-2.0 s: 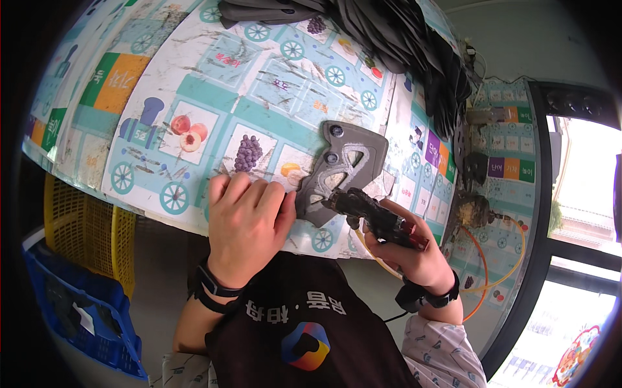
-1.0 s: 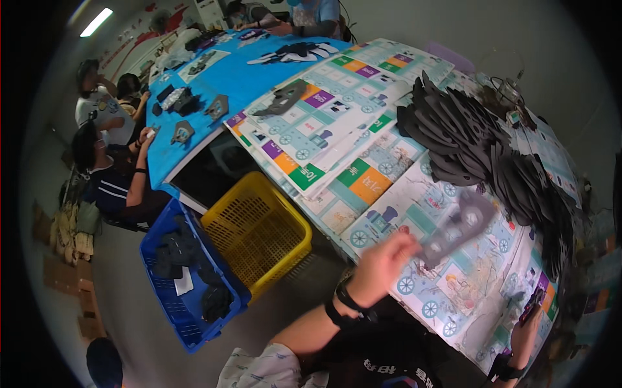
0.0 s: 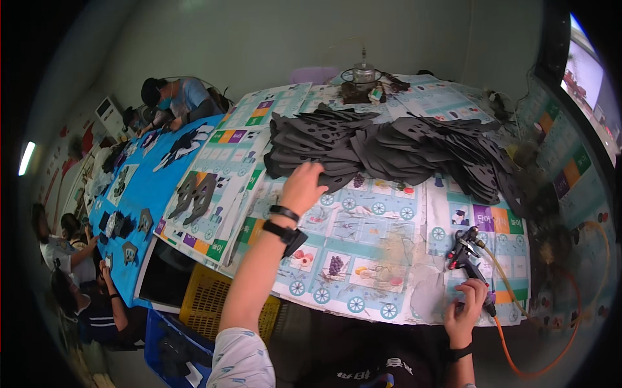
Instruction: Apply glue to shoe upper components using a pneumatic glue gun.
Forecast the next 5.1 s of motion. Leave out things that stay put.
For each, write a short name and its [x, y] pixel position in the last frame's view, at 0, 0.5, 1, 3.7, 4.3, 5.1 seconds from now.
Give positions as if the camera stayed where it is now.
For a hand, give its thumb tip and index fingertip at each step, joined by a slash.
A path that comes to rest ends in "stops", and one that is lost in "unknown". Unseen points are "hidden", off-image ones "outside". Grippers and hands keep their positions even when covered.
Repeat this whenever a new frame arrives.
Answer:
black pneumatic glue gun: [469, 260] [469, 260] [469, 260] [409, 290] [423, 286] [439, 268]
gray shoe upper with cutouts: [326, 178] [334, 179] [387, 293] [385, 261] stops
left hand: [319, 185]/[313, 175] [324, 190]/[320, 189] [371, 300]/[362, 281] [359, 278]/[350, 282] stops
right hand: [457, 303]/[460, 290] [455, 305]/[458, 296] [419, 294]/[418, 283] [406, 309]/[401, 297] [418, 305]/[416, 292] [433, 292]/[427, 278]

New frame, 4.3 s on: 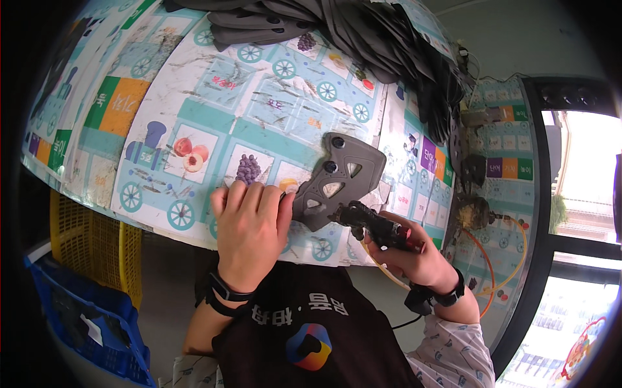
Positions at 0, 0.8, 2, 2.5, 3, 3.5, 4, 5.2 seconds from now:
black pneumatic glue gun: [379, 226] [401, 208] [407, 187] [401, 191] [403, 205] [391, 205] [378, 211] [366, 229]
gray shoe upper with cutouts: [339, 181] [342, 181] [339, 177] [335, 177] [334, 179] [333, 181] [330, 181] [327, 185]
right hand: [377, 254]/[370, 233] [395, 240]/[385, 217] [400, 215]/[392, 200] [393, 221]/[387, 205] [396, 236]/[386, 216] [386, 237]/[376, 210] [377, 240]/[366, 214] [367, 251]/[361, 230]

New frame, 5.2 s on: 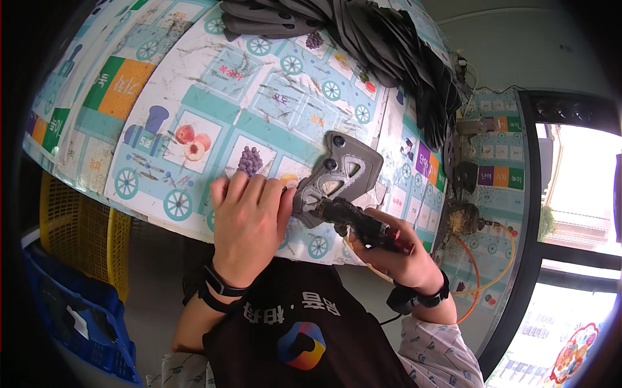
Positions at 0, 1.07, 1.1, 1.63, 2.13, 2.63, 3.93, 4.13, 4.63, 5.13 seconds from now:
black pneumatic glue gun: [366, 226] [414, 204] stops
gray shoe upper with cutouts: [337, 178] [86, 34] [91, 31] hidden hidden hidden hidden hidden hidden hidden
right hand: [363, 249]/[358, 228] [389, 234]/[398, 218] [388, 233]/[397, 219] [391, 230]/[393, 220] [391, 230]/[391, 236] unknown

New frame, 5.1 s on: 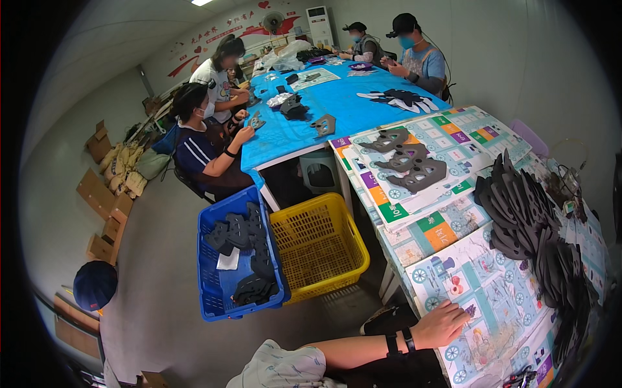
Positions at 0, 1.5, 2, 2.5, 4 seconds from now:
left hand: [462, 324]/[464, 319] [462, 323]/[465, 319] [462, 324]/[464, 319] [462, 323]/[465, 319] [470, 302]/[478, 290]

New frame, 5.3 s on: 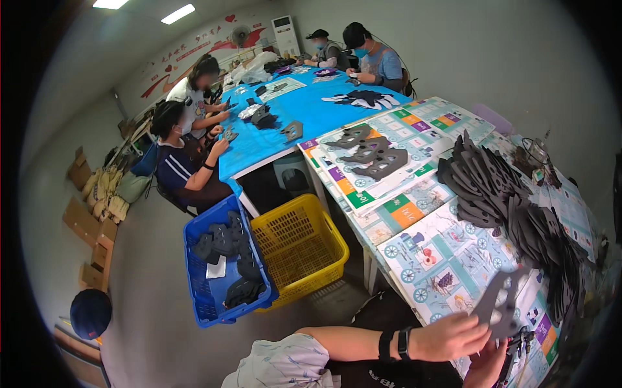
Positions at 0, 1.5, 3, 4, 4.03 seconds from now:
gray shoe upper with cutouts: [499, 306] [469, 324] stops
left hand: [469, 341]/[482, 330] [459, 304]/[458, 296] [458, 308]/[455, 301] stops
right hand: [496, 349]/[498, 333] [472, 347]/[489, 339] [474, 349]/[483, 344] stops

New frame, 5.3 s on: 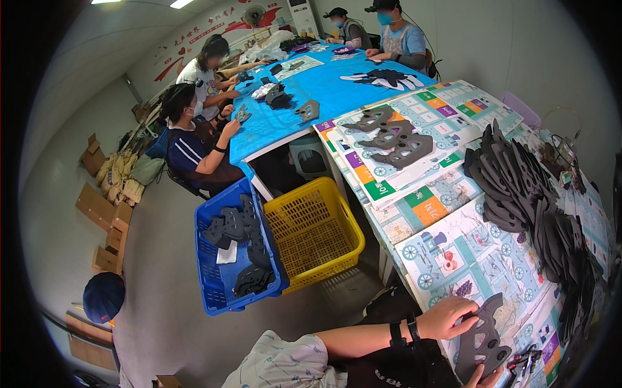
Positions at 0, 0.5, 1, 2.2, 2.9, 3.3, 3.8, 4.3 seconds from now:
gray shoe upper with cutouts: [481, 340] [481, 340] [482, 341] [481, 340] [480, 338] [479, 343] [489, 329] [487, 324]
left hand: [474, 320]/[472, 312] [474, 320]/[472, 312] [475, 319]/[472, 313] [475, 319]/[472, 312] [474, 318]/[471, 311] [470, 320]/[466, 316] [473, 306]/[472, 302] [466, 303]/[464, 295]
right hand: [482, 364]/[493, 359] [481, 364]/[494, 359] [482, 364]/[494, 359] [483, 363]/[492, 359] [481, 363]/[493, 359] [475, 366]/[495, 359] [510, 347]/[526, 334] [508, 383]/[529, 365]

